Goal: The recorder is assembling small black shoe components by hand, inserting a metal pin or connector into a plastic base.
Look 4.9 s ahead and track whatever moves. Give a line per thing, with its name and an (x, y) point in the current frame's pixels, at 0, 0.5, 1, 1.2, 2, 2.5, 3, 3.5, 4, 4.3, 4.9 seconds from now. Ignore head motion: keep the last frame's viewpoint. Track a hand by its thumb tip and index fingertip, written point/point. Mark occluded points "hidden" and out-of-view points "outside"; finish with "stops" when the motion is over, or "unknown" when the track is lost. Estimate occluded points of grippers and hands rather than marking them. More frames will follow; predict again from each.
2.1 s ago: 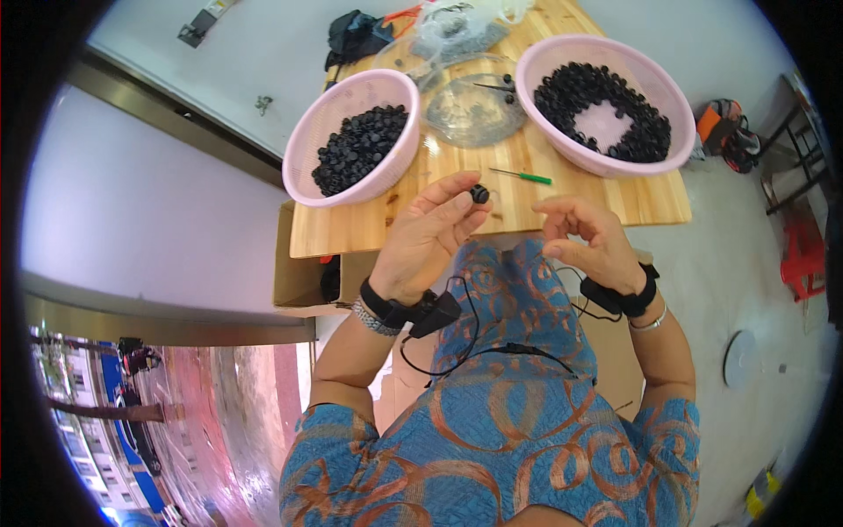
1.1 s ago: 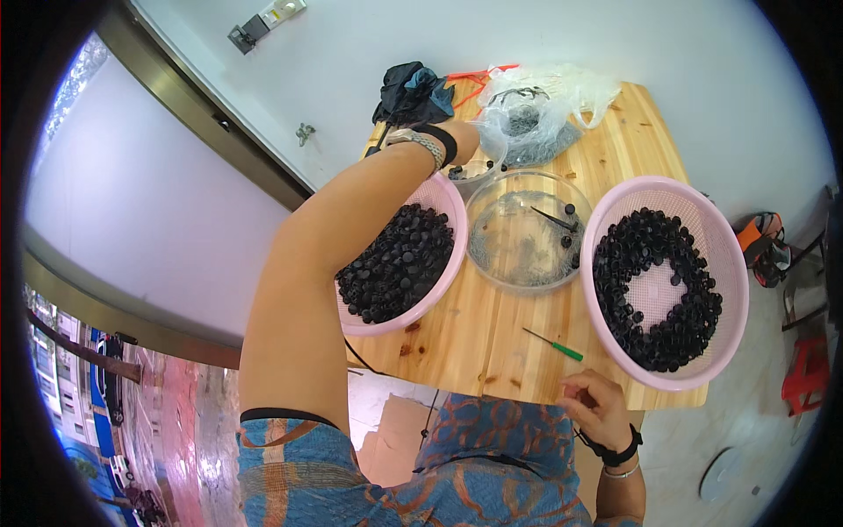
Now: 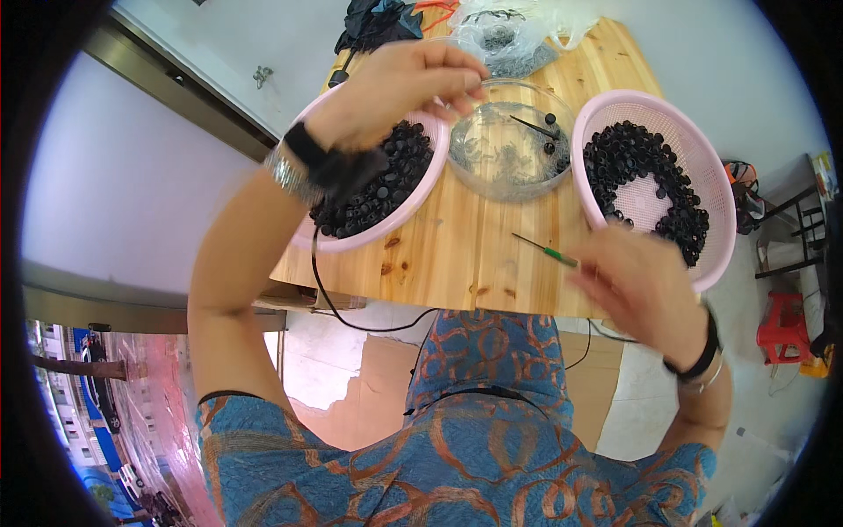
small black plastic plunger: hidden (442, 314) (432, 311) (427, 307) (470, 318) (517, 338) (561, 338) (661, 362) (674, 346) (675, 338) (679, 367)
small metal spring: hidden hidden hidden hidden hidden hidden (563, 333) (661, 359) (674, 342) (673, 337) (678, 364)
left hand: (468, 81)/(478, 76) (428, 315)/(439, 300) (416, 312)/(428, 301) (411, 311)/(424, 299) (456, 320)/(471, 299) (503, 340)/(518, 318) (542, 335)/(556, 322) (651, 231)/(653, 220) (616, 218)/(620, 207) (617, 218)/(621, 208) (675, 217)/(674, 200)
right hand: (578, 281)/(586, 265) (502, 135)/(501, 135) (507, 149)/(503, 143) (501, 146)/(497, 143) (484, 315)/(478, 304) (536, 348)/(533, 341) (565, 359)/(573, 330) (659, 374)/(670, 352) (671, 358)/(680, 338) (674, 349)/(684, 326) (674, 379)/(686, 353)

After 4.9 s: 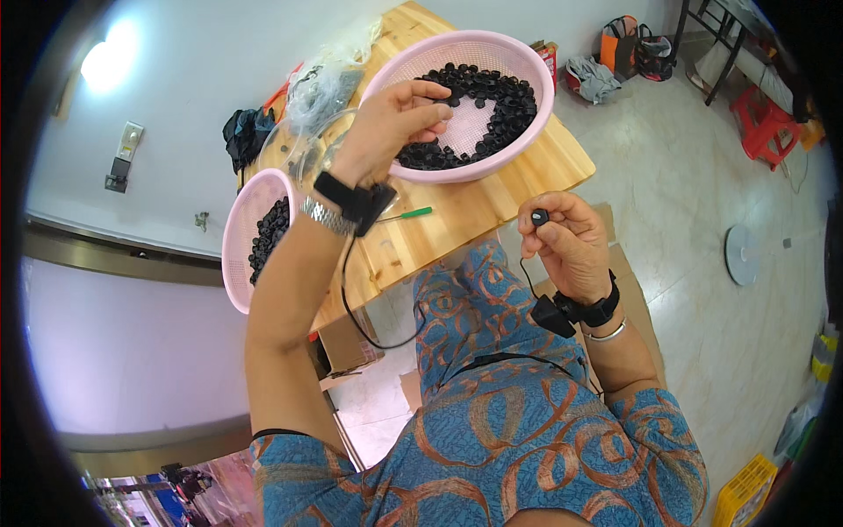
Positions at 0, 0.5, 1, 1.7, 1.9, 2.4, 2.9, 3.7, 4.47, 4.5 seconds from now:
small black plastic plunger: (540, 217) (486, 230) (402, 267) (384, 280) (386, 280) (388, 279) (392, 281) (397, 286) (407, 303) (407, 303)
small metal spring: (536, 216) (482, 229) (397, 267) (377, 281) (380, 279) hidden hidden hidden hidden hidden
round black plastic housing: hidden (393, 219) (381, 264) (377, 270) (383, 270) (386, 271) (389, 273) (392, 284) (403, 305) (403, 305)
left hand: (445, 115)/(448, 104) (381, 231)/(388, 204) (370, 277)/(373, 251) (368, 283)/(369, 257) (371, 284)/(372, 257) (374, 285)/(376, 258) (378, 287)/(379, 260) (387, 291)/(393, 266) (394, 309)/(403, 288) (393, 309)/(402, 289)
right hand: (547, 232)/(535, 201) (495, 243)/(482, 218) (410, 279)/(400, 253) (393, 287)/(383, 268) (396, 288)/(391, 269) (402, 288)/(401, 272) (406, 291)/(407, 274) (408, 297)/(404, 286) (410, 322)/(416, 291) (409, 323)/(417, 291)

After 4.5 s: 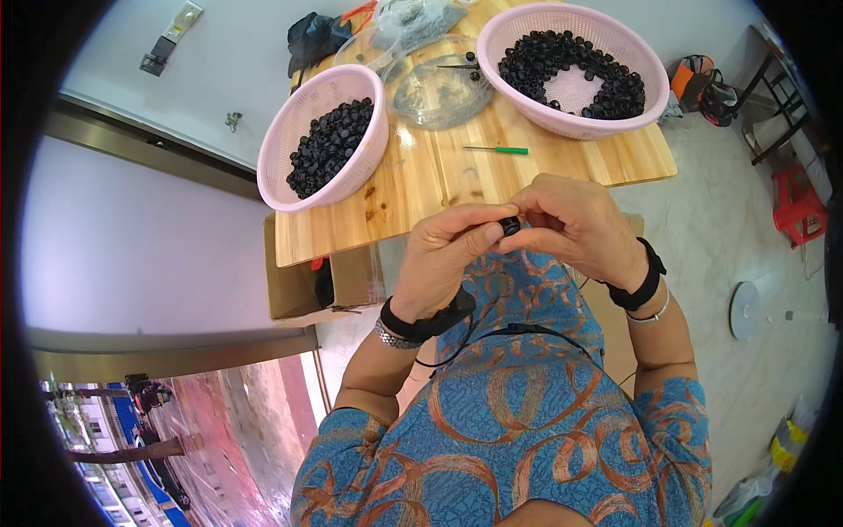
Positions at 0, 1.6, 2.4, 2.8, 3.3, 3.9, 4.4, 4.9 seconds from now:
small black plastic plunger: hidden hidden hidden (371, 49) (397, 204) (409, 226) (396, 189) (434, 181)
left hand: (494, 228)/(506, 211) (359, 51)/(358, 48) (377, 63)/(377, 62) (371, 57)/(379, 49) (387, 209)/(399, 194) (398, 230)/(409, 218) (386, 197)/(393, 180) (419, 192)/(428, 171)
right hand: (515, 246)/(531, 215) (519, 197)/(523, 184) (526, 203)/(527, 185) (497, 161)/(499, 143) (424, 85)/(426, 80) (424, 92)/(422, 86) (417, 108)/(411, 102) (453, 174)/(445, 169)

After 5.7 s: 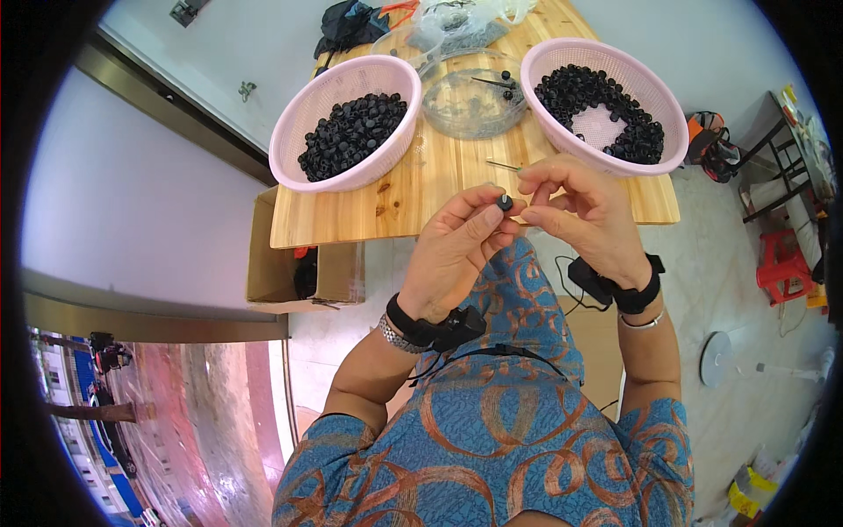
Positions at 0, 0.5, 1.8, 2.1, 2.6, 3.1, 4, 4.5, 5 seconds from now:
small black plastic plunger: (504, 204) (551, 197) (519, 174) (529, 201) (533, 222) (528, 216) (573, 216) (572, 226) (586, 215)
small metal spring: (504, 198) (552, 190) (519, 170) (530, 195) (533, 216) (528, 209) (575, 212) (571, 221) (585, 212)
round black plastic housing: hidden hidden (546, 180) (535, 210) (533, 234) (533, 227) stops
left hand: (489, 210)/(500, 193) (537, 203)/(549, 185) (507, 183)/(515, 164) (514, 208)/(524, 189) (516, 226)/(534, 210) (511, 222)/(523, 202) (521, 230)/(523, 213) (533, 240)/(536, 217) (532, 243)/(531, 214)
right hand: (531, 215)/(524, 188) (601, 208)/(599, 185) (559, 187)/(560, 172) (540, 225)/(542, 197) (539, 238)/(550, 204) (532, 238)/(545, 216) (570, 230)/(581, 211) (574, 242)/(583, 215) (596, 225)/(590, 201)

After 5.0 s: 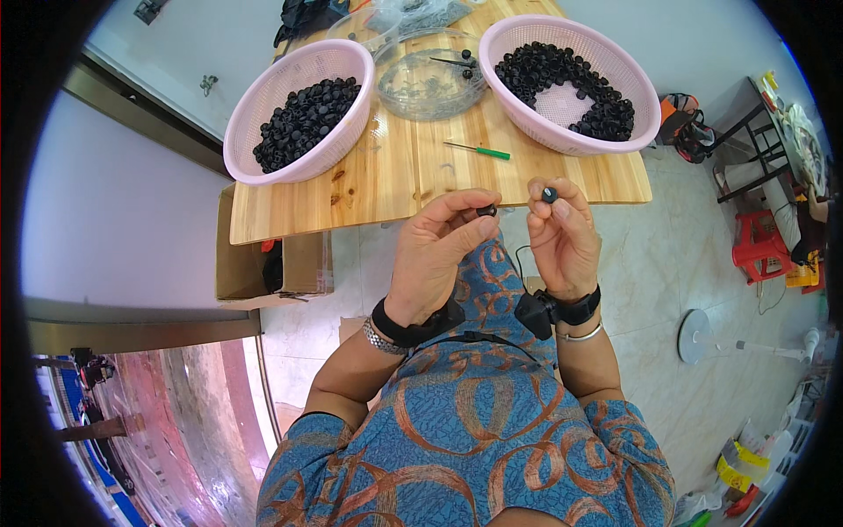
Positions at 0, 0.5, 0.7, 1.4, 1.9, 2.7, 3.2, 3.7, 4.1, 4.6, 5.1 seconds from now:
small black plastic plunger: (549, 195) (546, 197) (545, 205) (509, 222) (491, 229) (492, 228) (495, 229) (496, 232) (494, 234) (494, 234) (489, 228)
small metal spring: (548, 192) (541, 194) (538, 202) (498, 221) (483, 223) hidden hidden hidden hidden hidden hidden
round black plastic housing: (487, 211) (483, 205) (478, 199) (474, 209) (466, 216) (476, 218) (478, 219) (486, 226) stops
left hand: (490, 226)/(489, 196) (479, 219)/(481, 190) (470, 213)/(474, 185) (457, 220)/(469, 190) (445, 220)/(470, 199) (458, 226)/(477, 202) (461, 228)/(477, 200) (464, 235)/(478, 203) (464, 236)/(479, 209) (464, 238)/(481, 210) (462, 229)/(477, 204)
right hand: (560, 206)/(553, 180) (552, 208)/(544, 185) (553, 212)/(542, 196) (504, 237)/(514, 215) (490, 244)/(503, 220) (492, 243)/(509, 226) (496, 244)/(513, 229) (500, 248)/(518, 232) (498, 249)/(518, 236) (494, 250)/(513, 238) (495, 249)/(508, 232)

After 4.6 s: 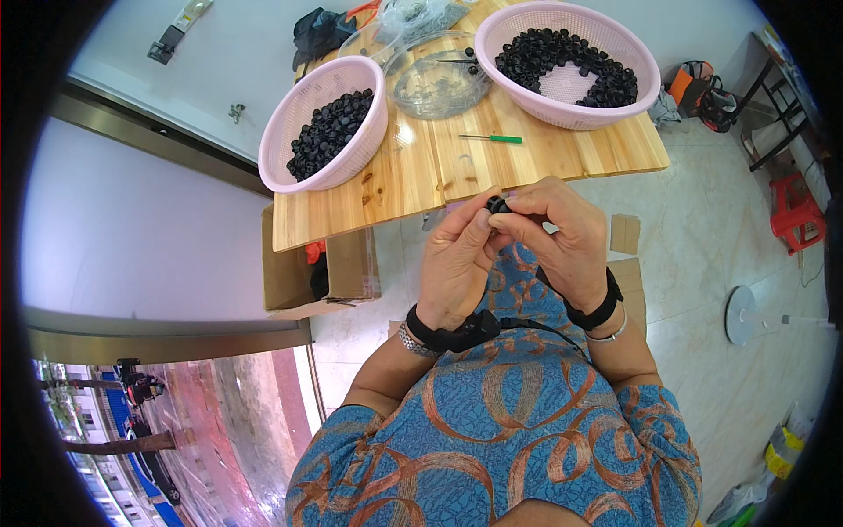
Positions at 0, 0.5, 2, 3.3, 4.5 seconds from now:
right hand: (502, 222)/(518, 207) (505, 221)/(513, 202) (515, 217)/(524, 198) stops

